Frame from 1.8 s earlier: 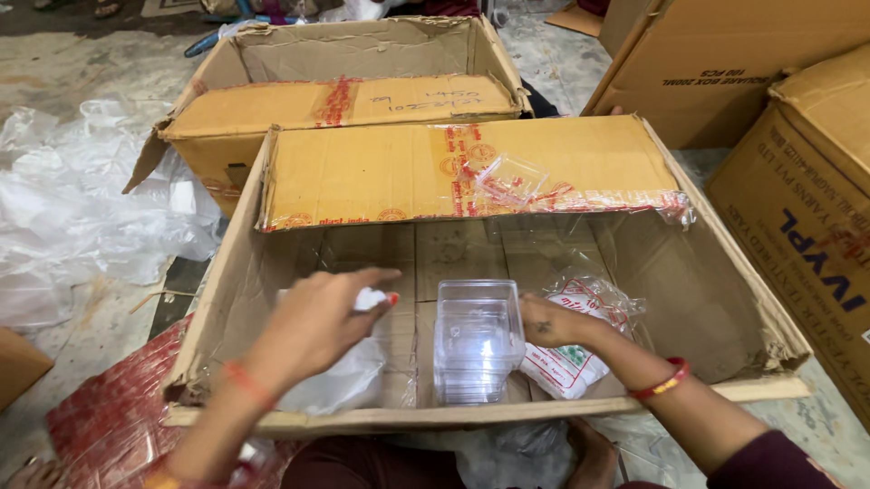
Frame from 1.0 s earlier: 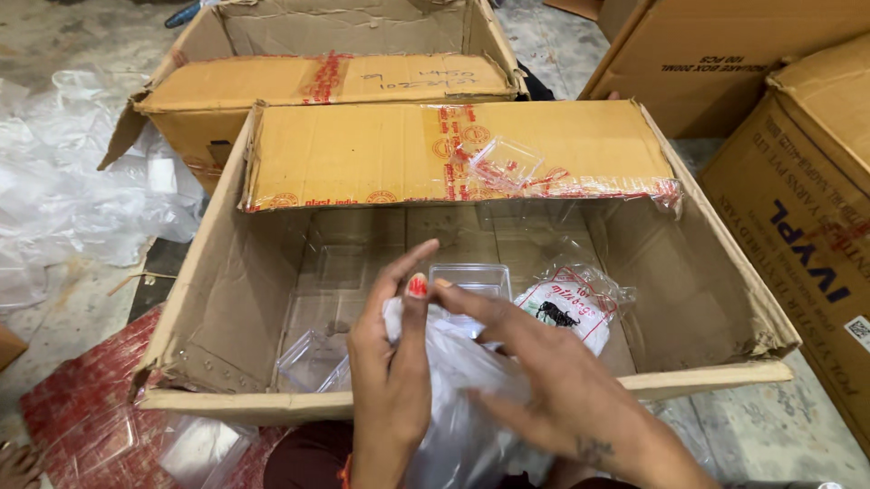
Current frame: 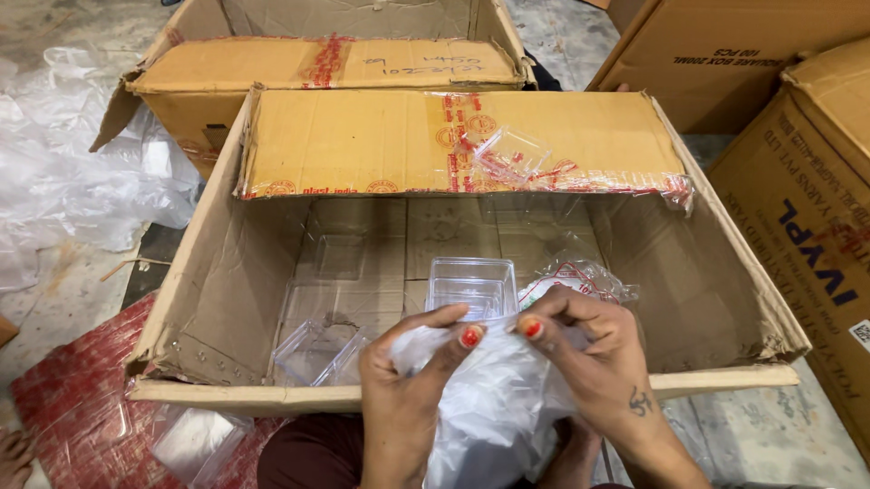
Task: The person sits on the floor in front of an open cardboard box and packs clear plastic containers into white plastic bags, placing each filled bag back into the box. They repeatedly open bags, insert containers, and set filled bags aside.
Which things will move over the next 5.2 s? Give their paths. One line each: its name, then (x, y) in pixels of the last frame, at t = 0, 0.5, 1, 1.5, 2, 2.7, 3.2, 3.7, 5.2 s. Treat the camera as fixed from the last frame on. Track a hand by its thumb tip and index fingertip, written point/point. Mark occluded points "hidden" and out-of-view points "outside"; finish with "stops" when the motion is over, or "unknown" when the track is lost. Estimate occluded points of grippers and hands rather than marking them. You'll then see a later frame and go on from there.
bundle of white plastic bags: (489, 405) (493, 389) (473, 382) (466, 407) (382, 371) (425, 375) (130, 442) outside (421, 420)
translucent plastic bag: hidden hidden hidden (519, 353) (456, 241) (513, 327) (200, 295) hidden (147, 332)
left hand: (465, 336)/(467, 327) (461, 327)/(462, 330) (452, 315)/(454, 301) (435, 312)/(459, 338) (402, 260)/(411, 252) (422, 298)/(440, 290) (60, 299)/(57, 276) outside (396, 350)/(403, 364)
right hand: (523, 328)/(517, 331) (528, 306)/(521, 314) (503, 312)/(493, 303) (561, 273)/(541, 270) (491, 268)/(490, 242) (513, 279)/(521, 250) (524, 286)/(526, 279) (499, 321)/(496, 316) (479, 393)/(473, 350)

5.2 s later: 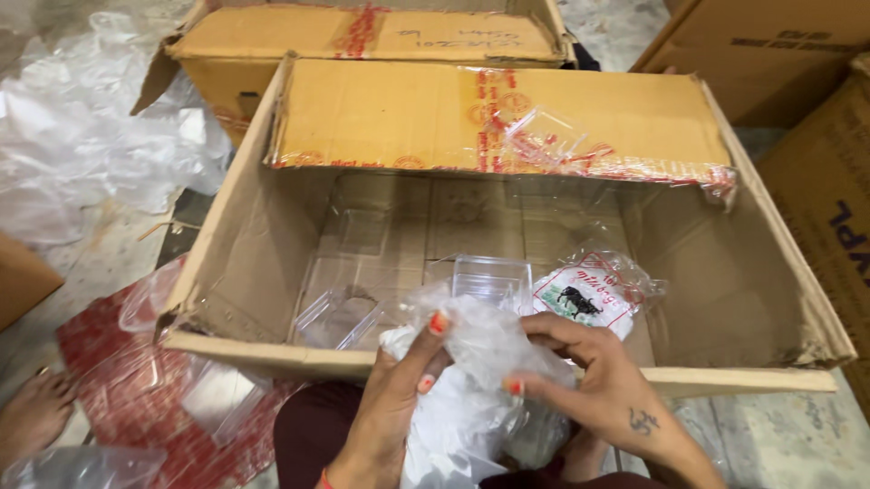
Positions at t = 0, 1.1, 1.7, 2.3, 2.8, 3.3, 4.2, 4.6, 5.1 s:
bundle of white plastic bags: (455, 407) (495, 394) (442, 360) (452, 346) (457, 366) (360, 373) (182, 398) (227, 390) (451, 355)
translucent plastic bag: hidden (535, 359) (521, 342) (522, 334) (532, 344) (477, 382) (78, 367) (143, 353) (225, 339)
left hand: (432, 331)/(438, 346) (440, 313)/(459, 330) (441, 264)/(446, 266) (468, 235)/(489, 234) (477, 260)/(503, 276) (451, 259)/(428, 302) (95, 331)/(110, 333) (174, 321)/(167, 329) (468, 286)/(491, 295)
right hand: (521, 384)/(515, 336) (558, 312)/(546, 292) (532, 282)/(535, 251) (559, 254)/(539, 248) (577, 260)/(558, 256) (534, 322)/(536, 324) (546, 251)/(540, 260) (538, 261)/(534, 263) (565, 245)/(535, 252)

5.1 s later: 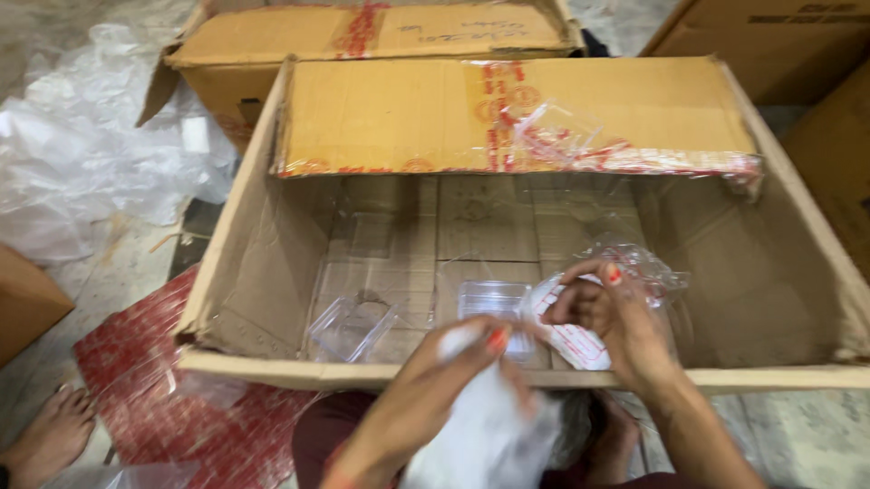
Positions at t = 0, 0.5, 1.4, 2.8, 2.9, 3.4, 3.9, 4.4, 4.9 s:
bundle of white plastic bags: (476, 428) (526, 347) (507, 369) (461, 374) (445, 376) (225, 383) (232, 422) (318, 399) (509, 338)
translucent plastic bag: hidden hidden (555, 301) (529, 350) (522, 356) (253, 355) (168, 292) stops
left hand: (494, 337)/(522, 342) (527, 266)/(523, 237) (481, 256)/(489, 285) (481, 249)/(492, 256) (474, 253)/(486, 251) (196, 168)/(210, 167) (131, 344)/(123, 336) (332, 367)/(358, 357) (476, 246)/(477, 222)
right hand: (608, 270)/(568, 278) (564, 274)/(555, 270) (611, 246)/(601, 246) (565, 254)/(548, 231) (570, 252)/(553, 237) (563, 253)/(549, 245) (538, 269)/(522, 261) (539, 249)/(522, 246) (592, 245)/(546, 217)

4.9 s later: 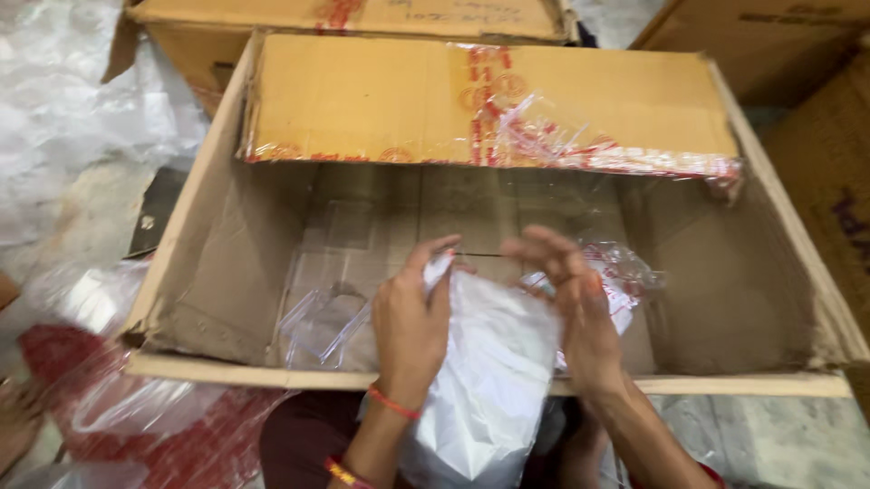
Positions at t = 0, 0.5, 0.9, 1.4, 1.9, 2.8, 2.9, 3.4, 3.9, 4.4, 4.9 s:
bundle of white plastic bags: (483, 380) (475, 364) (465, 381) (469, 371) (470, 378) (421, 384) (423, 387) (402, 421) (451, 396) outside outside
translucent plastic bag: hidden hidden hidden hidden hidden (457, 273) (460, 290) (462, 296) (553, 342) (154, 471) (169, 431)
left hand: (449, 269)/(451, 240) (484, 287)/(481, 264) (478, 281)/(463, 275) (482, 282)/(471, 284) (473, 277)/(465, 302) (432, 294)/(428, 295) (429, 299)/(428, 303) (425, 306)/(437, 317) (462, 255)/(476, 263) (63, 463)/(111, 462) (80, 399)/(101, 388)
right hand: (585, 281)/(530, 237) (527, 281)/(522, 255) (498, 313)/(493, 278) (507, 291)/(503, 294) (509, 290)/(503, 301) (499, 317)/(483, 292) (488, 323)/(478, 294) (499, 305)/(487, 283) (557, 253)/(544, 243) (524, 257)/(510, 256) (509, 276)/(494, 273)

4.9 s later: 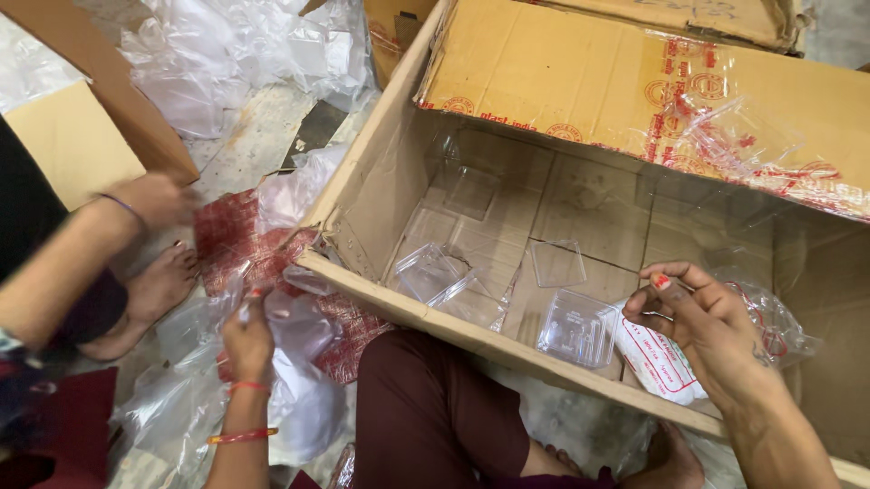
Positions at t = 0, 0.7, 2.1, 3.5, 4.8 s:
bundle of white plastic bags: (299, 394) (569, 400) (595, 348) (583, 388) (603, 348)
translucent plastic bag: (299, 323) (325, 326) stops
translucent plastic bag: hidden hidden hidden (640, 304) (702, 240)
left hand: (254, 272)/(265, 269) (606, 271)/(630, 263) (625, 263)/(618, 256) (597, 242)/(594, 261) (623, 199)/(627, 224)
right hand: (665, 283)/(646, 275) (722, 319)/(611, 286) (658, 280)/(646, 290) (721, 276)/(714, 261) (717, 231)/(707, 217)

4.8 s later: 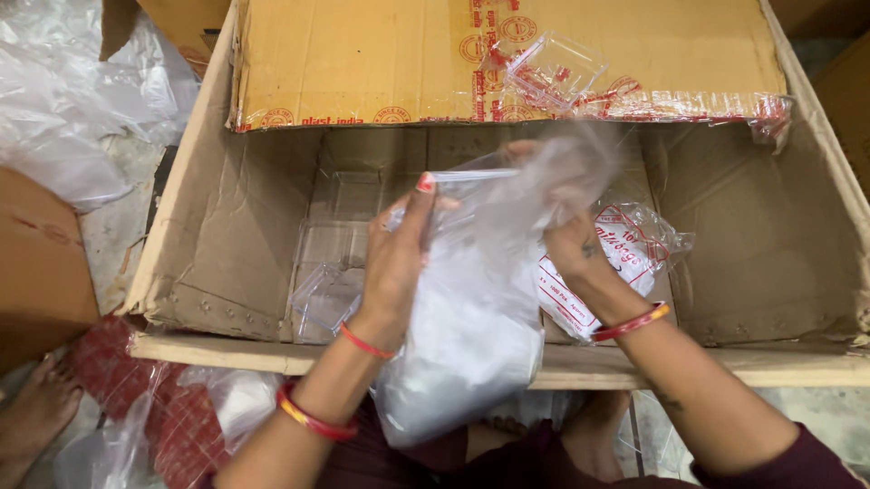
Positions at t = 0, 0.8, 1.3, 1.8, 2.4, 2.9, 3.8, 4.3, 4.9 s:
bundle of white plastic bags: (455, 346) outside outside (364, 453) (467, 332) (460, 326) (449, 338) (455, 339) (421, 334)
translucent plastic bag: (530, 197) (175, 433) (195, 437) (190, 405) stops
left hand: (422, 187)/(449, 206) (4, 386)/(74, 414) (146, 381)/(152, 400) (398, 288)/(424, 294) (465, 221)/(469, 202) (466, 222)/(463, 210) (451, 201)/(458, 226) (439, 199)/(456, 228) (432, 211)/(437, 218)
right hand: (537, 185)/(524, 173) (513, 214)/(504, 207) (492, 244)/(485, 240) (473, 251)/(453, 258) (486, 235)/(478, 225) (481, 237)/(470, 223) (474, 231)/(473, 248) (497, 207)/(490, 217) (516, 208)/(496, 186)

